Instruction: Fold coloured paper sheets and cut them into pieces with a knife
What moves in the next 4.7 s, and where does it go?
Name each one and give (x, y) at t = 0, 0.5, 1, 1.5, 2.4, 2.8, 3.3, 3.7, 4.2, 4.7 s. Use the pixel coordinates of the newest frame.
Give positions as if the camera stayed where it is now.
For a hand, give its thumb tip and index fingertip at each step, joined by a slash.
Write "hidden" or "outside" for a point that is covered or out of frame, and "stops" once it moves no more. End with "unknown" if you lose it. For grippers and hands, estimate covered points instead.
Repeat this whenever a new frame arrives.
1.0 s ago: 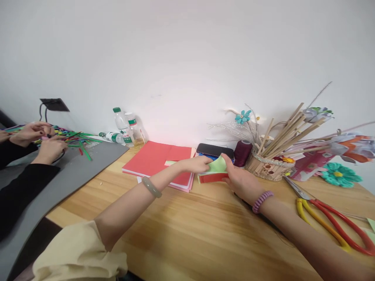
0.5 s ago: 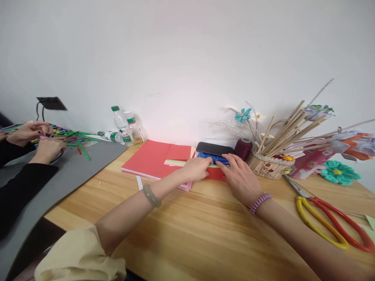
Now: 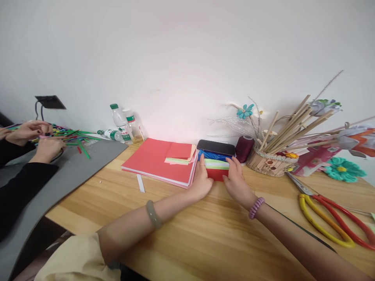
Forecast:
red square paper sheet: (180, 151) (180, 151) (180, 151) (183, 151) (182, 144) (223, 240) (221, 225) (222, 219) (216, 215) (214, 213)
dark green craft knife: (305, 230) (305, 230) (305, 230) (305, 230) (265, 198) (286, 219) stops
left hand: (211, 180)/(204, 154) (203, 172)/(208, 159) (210, 177)/(212, 164) (184, 159)/(182, 151) (172, 146)/(174, 146) (204, 224)/(208, 235) (203, 223)/(208, 226) (202, 215)/(192, 227) (202, 215)/(205, 223) (203, 214)/(206, 220)
right hand: (218, 171)/(220, 161) (223, 169)/(224, 163) (224, 167)/(226, 165) (252, 188)/(254, 181) (262, 200)/(262, 187) (242, 251)/(227, 234) (236, 247)/(225, 238) (236, 225)/(235, 215) (229, 218)/(234, 220) (231, 216)/(235, 223)

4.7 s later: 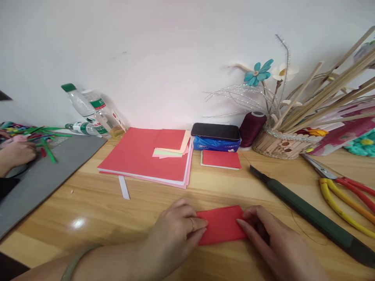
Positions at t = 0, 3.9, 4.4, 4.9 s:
left hand: (205, 224)/(210, 229) (202, 235)/(206, 219) (205, 235)/(207, 219) (208, 225)/(202, 225)

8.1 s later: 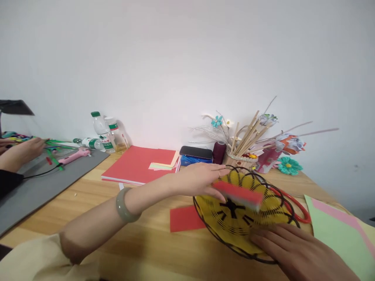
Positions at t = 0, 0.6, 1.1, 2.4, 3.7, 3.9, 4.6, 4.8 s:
stack of small red and green paper strips: (237, 194) (203, 177) (155, 148) (151, 159) stops
red square paper sheet: (187, 219) (188, 223) (189, 228) (202, 208) (213, 185) (215, 185) (210, 196) (207, 208)
yellow woven basket with black rim: (245, 213) (213, 182) (157, 145) (149, 155) stops
left hand: (223, 187)/(230, 170) (181, 232)/(189, 215) (184, 235)/(197, 215) (199, 212)/(198, 201) (204, 185)/(196, 186) (201, 185)/(198, 185) (194, 194)/(198, 199) (193, 212)/(196, 216)
right hand: (281, 247)/(251, 239) (236, 210)/(216, 206) (164, 167)/(162, 161) (210, 204)/(209, 195) (224, 185)/(221, 188) (226, 186)/(227, 192) (233, 202)/(218, 199) (224, 211)/(214, 214)

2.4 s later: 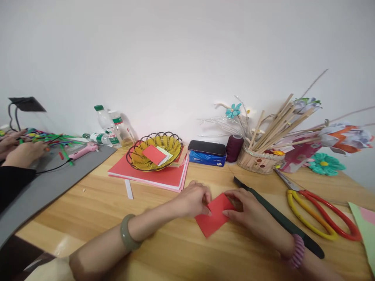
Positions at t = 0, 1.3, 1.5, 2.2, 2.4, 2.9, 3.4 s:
red square paper sheet: (214, 215) (230, 192) (232, 192) (226, 205) (221, 216) stops
left hand: (211, 217)/(209, 205) (217, 189)/(207, 189) (213, 188)/(210, 189) (205, 200)/(211, 205) (204, 219)/(207, 222) (213, 216)/(220, 211) (203, 214)/(204, 208)
right hand: (224, 209)/(222, 197) (244, 191)/(238, 192) (247, 193)/(247, 199) (255, 212)/(235, 207) (243, 222)/(230, 222) (231, 222)/(225, 218) (237, 222)/(231, 213)

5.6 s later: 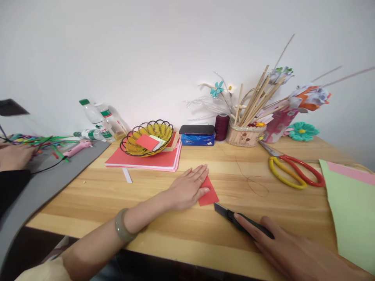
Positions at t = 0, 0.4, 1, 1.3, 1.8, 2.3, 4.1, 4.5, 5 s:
dark green craft knife: (243, 222) (241, 221) (239, 222) (239, 222) (238, 218) (234, 210) (225, 194) (222, 189) (216, 177)
right hand: (283, 245)/(237, 214) (279, 243)/(235, 209) (283, 258)/(237, 214) (277, 255)/(235, 213) (272, 248)/(232, 210) (266, 235)/(230, 202) (252, 206)/(221, 188) (248, 199)/(217, 182) (236, 185)/(214, 170)

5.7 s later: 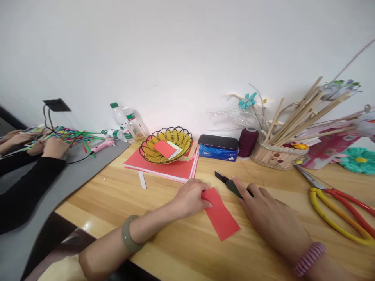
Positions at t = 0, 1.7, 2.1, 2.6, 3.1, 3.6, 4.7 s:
stack of small red and green paper strips: (168, 149) (146, 140) (146, 143) (152, 145) (153, 150) stops
red square paper sheet: (220, 214) (152, 143) (154, 145) (160, 150) (162, 148) stops
yellow woven basket with black rim: (166, 145) (145, 139) (146, 141) (153, 143) stops
dark green craft knife: (233, 187) hidden hidden hidden (250, 187) (282, 188) (282, 188)
stack of coloured square papers: (190, 154) (178, 150) (178, 147) (204, 162) (213, 192) (219, 189) (222, 178)
red square paper sheet: hidden (179, 146) (178, 144) (201, 155) (209, 185) (218, 177) (214, 187)
left hand: (211, 206)/(209, 199) (146, 151)/(146, 153) (147, 153)/(146, 155) (152, 160)/(156, 157) (193, 194)/(194, 184) (214, 193)/(215, 185) (201, 193)/(203, 199)
right hand: (255, 200)/(235, 180) (184, 161)/(184, 153) (183, 157)/(182, 150) (220, 169)/(208, 160) (281, 204)/(256, 186) (232, 215)/(231, 188) (238, 226)/(235, 198)

